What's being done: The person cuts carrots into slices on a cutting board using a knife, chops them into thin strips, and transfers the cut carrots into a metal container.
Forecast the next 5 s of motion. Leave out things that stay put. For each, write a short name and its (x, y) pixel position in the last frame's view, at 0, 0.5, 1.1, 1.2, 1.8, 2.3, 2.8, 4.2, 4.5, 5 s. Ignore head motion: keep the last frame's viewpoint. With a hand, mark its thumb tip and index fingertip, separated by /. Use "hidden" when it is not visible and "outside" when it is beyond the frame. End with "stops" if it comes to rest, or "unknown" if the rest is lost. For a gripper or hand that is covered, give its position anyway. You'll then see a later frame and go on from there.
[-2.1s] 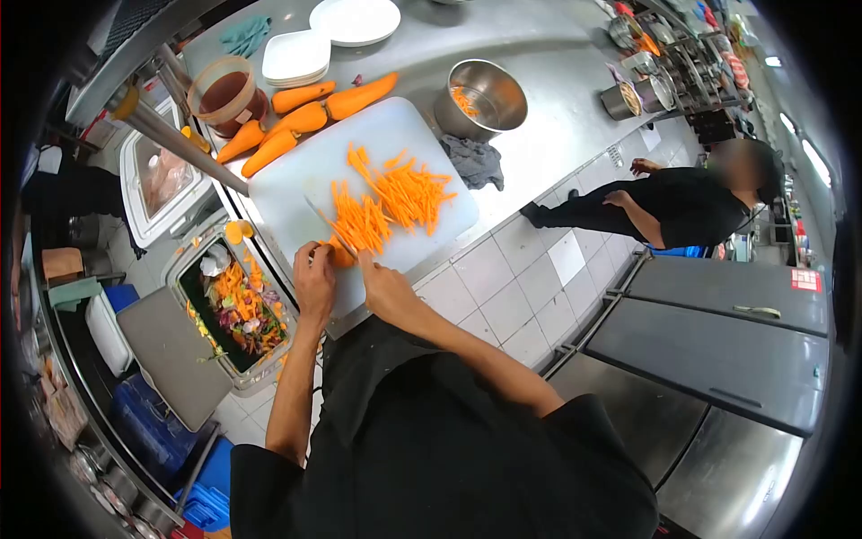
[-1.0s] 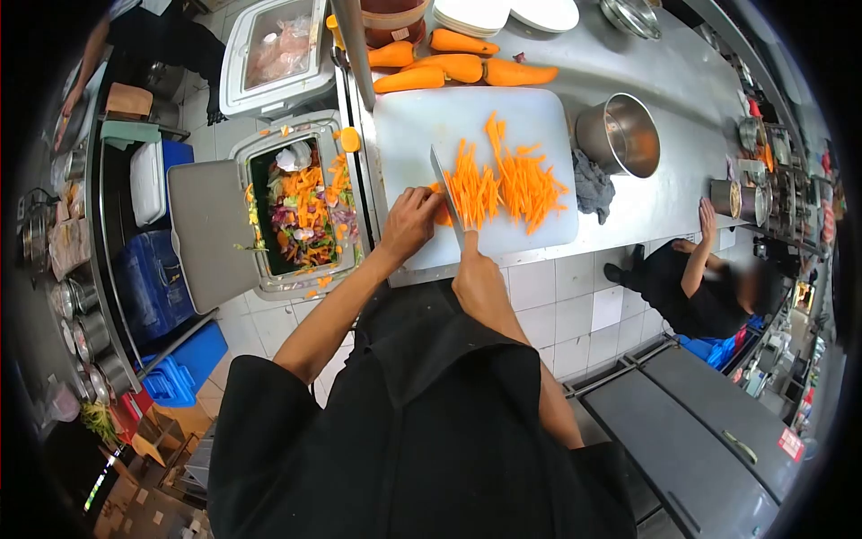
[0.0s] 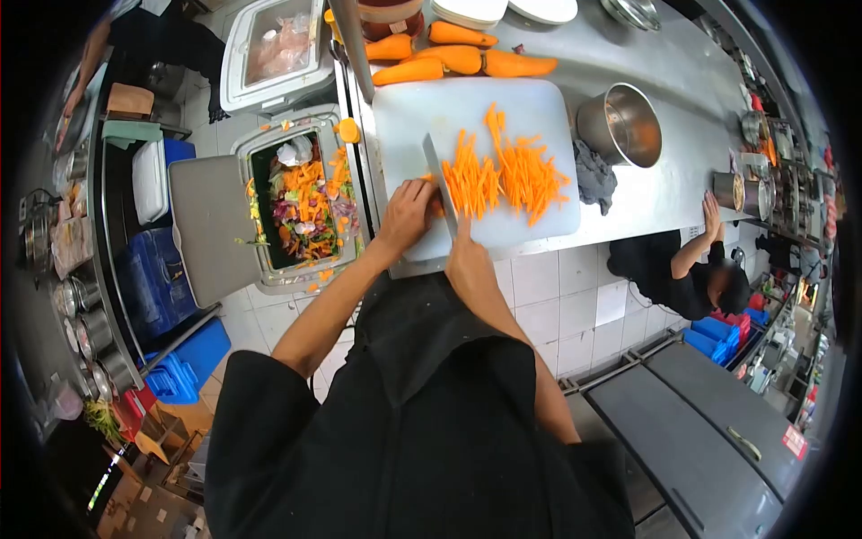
steel cleaver: (440, 183) (440, 182) (437, 182) (436, 190) (433, 191) (429, 186) (435, 193) (440, 196) (438, 199) (458, 191)
small carrot scrap: hidden hidden (416, 169) (416, 169) (416, 169) (416, 169) (416, 169) (416, 169) (416, 169) (434, 151)
left hand: (427, 199)/(433, 184) (425, 198)/(432, 183) (418, 203)/(428, 190) (417, 202)/(427, 188) (414, 202)/(424, 189) (409, 193)/(415, 184) (414, 192)/(416, 185) (418, 193)/(423, 186) (417, 194)/(423, 185) (415, 136)/(415, 122)
right hand: (455, 239)/(463, 225) (456, 242)/(463, 225) (456, 246)/(461, 226) (454, 253)/(459, 233) (454, 256)/(459, 233) (447, 245)/(453, 224) (455, 255)/(460, 237) (455, 252)/(465, 243) (452, 256)/(460, 246) (468, 242)/(480, 231)

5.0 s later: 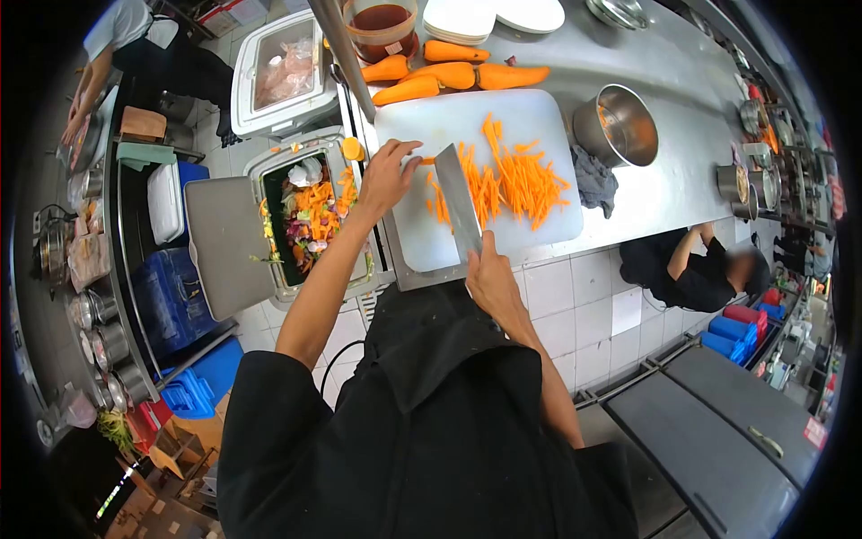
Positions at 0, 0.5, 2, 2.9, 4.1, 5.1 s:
steel cleaver: (458, 201) (456, 227) (464, 196) (514, 196) (530, 187) (673, 179)
pile of carrot strips: (531, 185) (531, 185) (531, 185) (531, 185) (507, 172) (615, 125)
small carrot scrap: (426, 160) (407, 185) hidden hidden hidden hidden
left hand: (414, 151)/(414, 138) (401, 186)/(400, 182) (421, 192)/(421, 189) (457, 140)/(516, 166) (536, 179)/(524, 154) (644, 99)/(635, 94)
right hand: (470, 250)/(481, 239) (480, 277)/(488, 265) (476, 240)/(484, 227) (524, 237)/(524, 222) (523, 229)/(533, 230) (667, 212)/(662, 205)

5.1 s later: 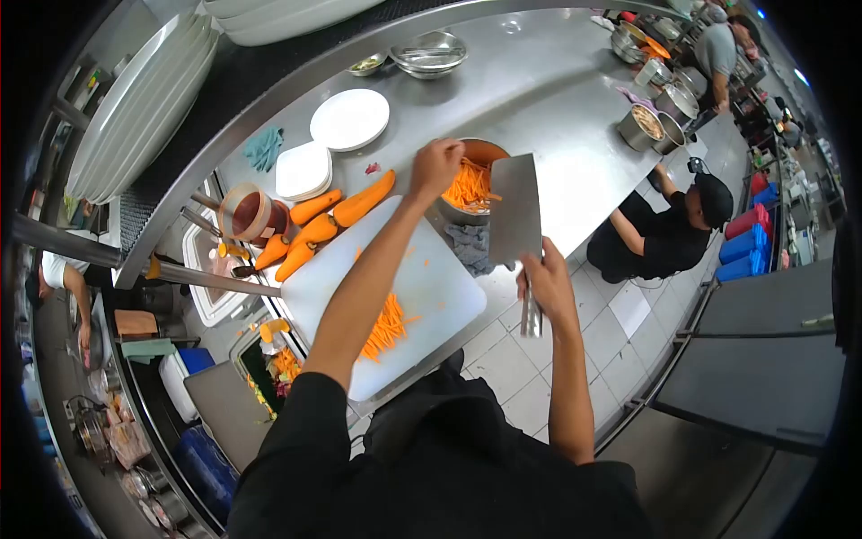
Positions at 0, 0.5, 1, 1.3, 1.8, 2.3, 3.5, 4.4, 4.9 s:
steel cleaver: (515, 210) (443, 247) (396, 305) (479, 309) (396, 308) (455, 285) (430, 285) (507, 215) (511, 197)
pile of carrot strips: (385, 326) (385, 326) (371, 322) (382, 325) (381, 308) (438, 246) hidden hidden hidden
small bunch of leftover carrot strips: hidden hidden hidden hidden hidden (352, 304) (352, 304) (472, 192) hidden
left hand: (462, 146)/(458, 145) (353, 323)/(325, 311) (337, 271)/(331, 252) (382, 314)/(389, 297) (402, 310)/(371, 288) (448, 249)/(429, 221) (343, 310)/(344, 295) (482, 153)/(467, 132) (491, 153)/(473, 129)
right hand: (522, 249)/(520, 242) (467, 280)/(469, 274) (439, 329)/(432, 318) (489, 339)/(496, 342) (409, 353)/(417, 351) (446, 311)/(447, 316) (451, 309)/(458, 305) (512, 249)/(516, 255) (517, 229)/(521, 233)

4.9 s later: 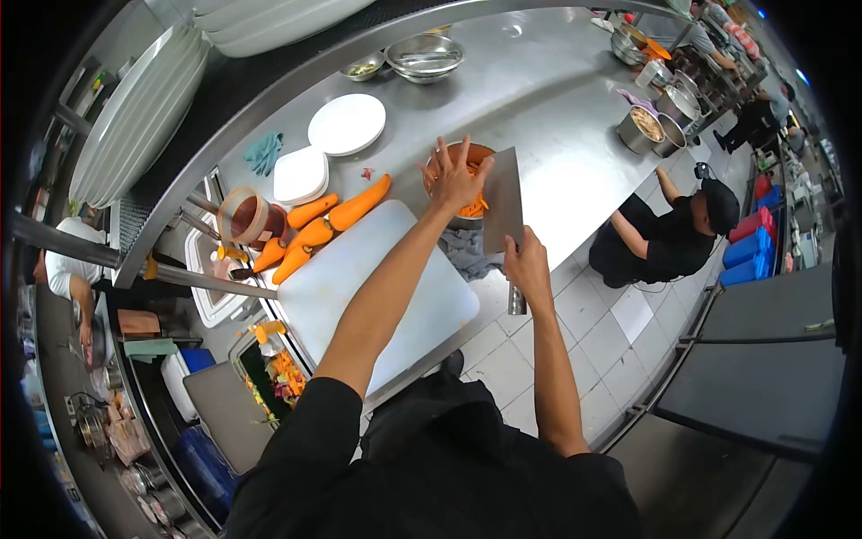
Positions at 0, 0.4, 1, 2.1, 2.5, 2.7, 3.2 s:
steel cleaver: (502, 201) (512, 190) (515, 228) (452, 306) (448, 307) (448, 306) (440, 308)
left hand: (483, 157)/(466, 132) (486, 186)/(490, 161) (406, 182)/(407, 174) (423, 208)/(418, 198) (412, 151)/(407, 148) (454, 157)/(455, 147) (487, 245)/(486, 244)
right hand: (508, 232)/(512, 236) (515, 223)/(519, 227) (523, 272)/(528, 271) (468, 341)/(473, 333) (465, 341)/(473, 333) (463, 340)/(473, 333) (457, 345)/(465, 334)

